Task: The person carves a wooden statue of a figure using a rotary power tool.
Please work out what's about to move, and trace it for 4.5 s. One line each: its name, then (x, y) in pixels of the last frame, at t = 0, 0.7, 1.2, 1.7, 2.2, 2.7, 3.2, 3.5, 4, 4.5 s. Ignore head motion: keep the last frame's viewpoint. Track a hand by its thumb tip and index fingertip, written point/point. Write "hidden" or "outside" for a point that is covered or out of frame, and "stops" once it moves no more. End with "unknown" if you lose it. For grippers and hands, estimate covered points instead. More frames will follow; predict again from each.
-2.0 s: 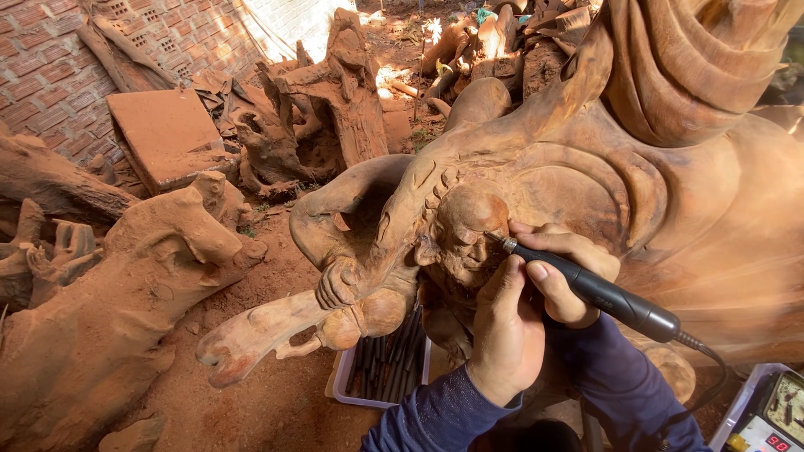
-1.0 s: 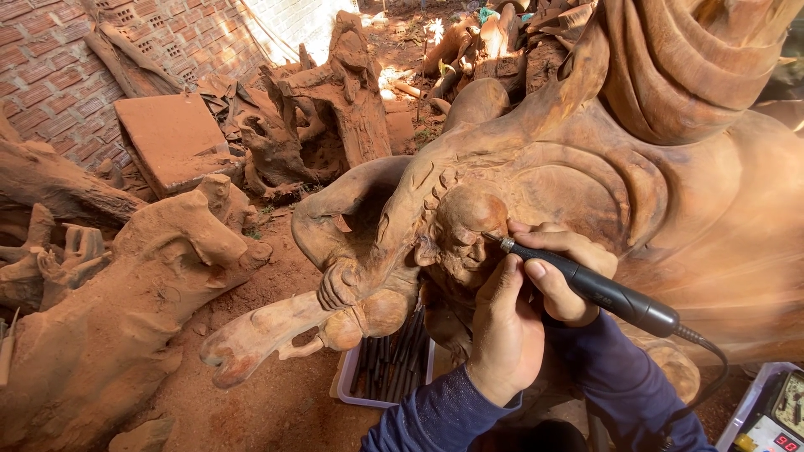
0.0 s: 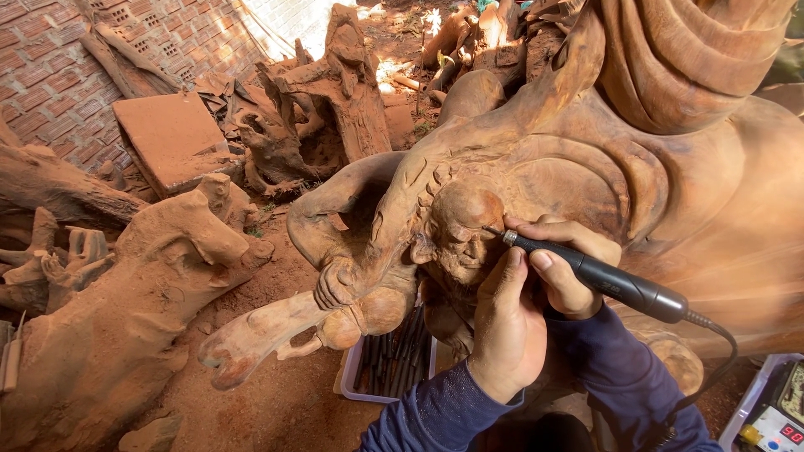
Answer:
black rotary carving tool: (597, 274) (597, 272) (599, 271) (598, 270) (601, 273) (531, 341) (477, 325) (478, 327) (481, 327) (486, 332)
left hand: (515, 251)/(536, 225) (517, 250)/(537, 226) (526, 248)/(539, 225) (524, 248)/(535, 226) (530, 247)/(541, 231) (481, 275)/(515, 258) (437, 256)/(501, 249) (443, 256)/(507, 251) (448, 260)/(507, 253) (457, 263)/(507, 253)
right hand: (536, 253)/(520, 228) (537, 250)/(523, 228) (544, 248)/(531, 225) (545, 248)/(534, 226) (548, 247)/(537, 226) (495, 327)/(509, 278) (436, 295)/(451, 257) (438, 296)/(456, 259) (445, 295)/(461, 261) (450, 301)/(472, 265)

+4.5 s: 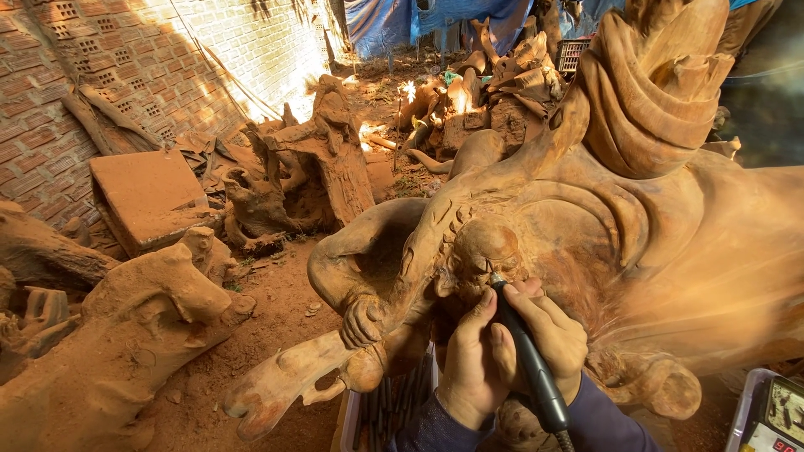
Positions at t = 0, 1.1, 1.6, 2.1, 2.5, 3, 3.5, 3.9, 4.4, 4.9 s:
black rotary carving tool: (528, 354) (539, 356) (559, 353) (554, 347) (555, 347) (554, 347) (551, 348) (553, 346) (556, 346) (549, 346)
left hand: (492, 292)/(532, 283) (501, 294)/(535, 284) (517, 301)/(531, 300) (512, 295)/(526, 295) (514, 294)/(527, 297) (519, 293)/(529, 299) (514, 293)/(524, 295) (516, 292)/(528, 295) (521, 292)/(530, 296) (511, 294)/(519, 297)
right hand: (495, 325)/(509, 292) (507, 326)/(520, 290) (530, 339)/(533, 297) (524, 328)/(528, 294) (524, 328)/(529, 293) (528, 327)/(533, 292) (521, 328)/(528, 294) (524, 326)/(530, 292) (530, 323)/(535, 291) (522, 325)/(527, 292)

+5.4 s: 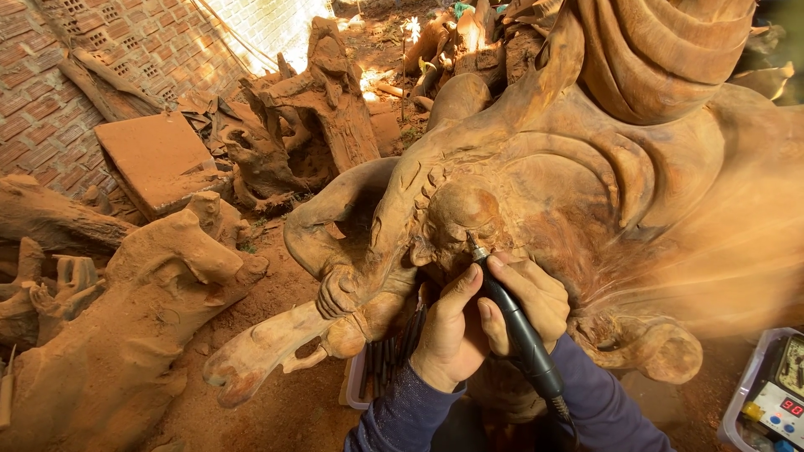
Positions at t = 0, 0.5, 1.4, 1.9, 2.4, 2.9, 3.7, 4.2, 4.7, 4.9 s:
black rotary carving tool: (518, 321) (518, 321) (529, 321) outside outside (533, 352) (511, 311) (509, 311) stops
left hand: (482, 265)/(493, 265) (480, 266)/(493, 263) (498, 260)/(521, 255) (499, 426)/(504, 410) (475, 451)/(472, 425) (501, 305)/(512, 299) (489, 268)/(501, 260) (483, 271)/(499, 259) (482, 270)/(497, 262) (476, 272)/(493, 264)
right hand: (484, 302)/(494, 264) (484, 302)/(494, 262) (499, 297)/(511, 260) (579, 447)/(595, 411) outside/(585, 421) (499, 345)/(523, 294) (480, 298)/(500, 255) (476, 298)/(494, 258) (476, 298)/(492, 257) (471, 303)/(487, 260)

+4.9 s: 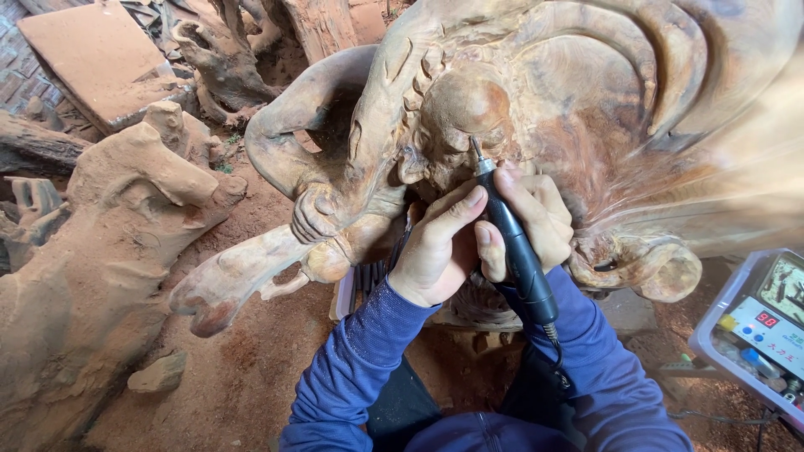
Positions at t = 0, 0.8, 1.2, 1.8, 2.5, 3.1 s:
black rotary carving tool: (516, 241) (532, 243) (571, 221) (574, 223) (555, 242) (616, 381)
left hand: (481, 190)/(501, 181) (500, 193)/(518, 181) (507, 176)/(522, 181) (512, 177)/(525, 184) (502, 194)/(513, 203) (403, 395)/(431, 400)
right hand: (478, 227)/(500, 175) (495, 228)/(516, 174) (517, 204)/(516, 157) (523, 203)/(522, 157) (508, 229)/(513, 176) (602, 391)/(613, 352)

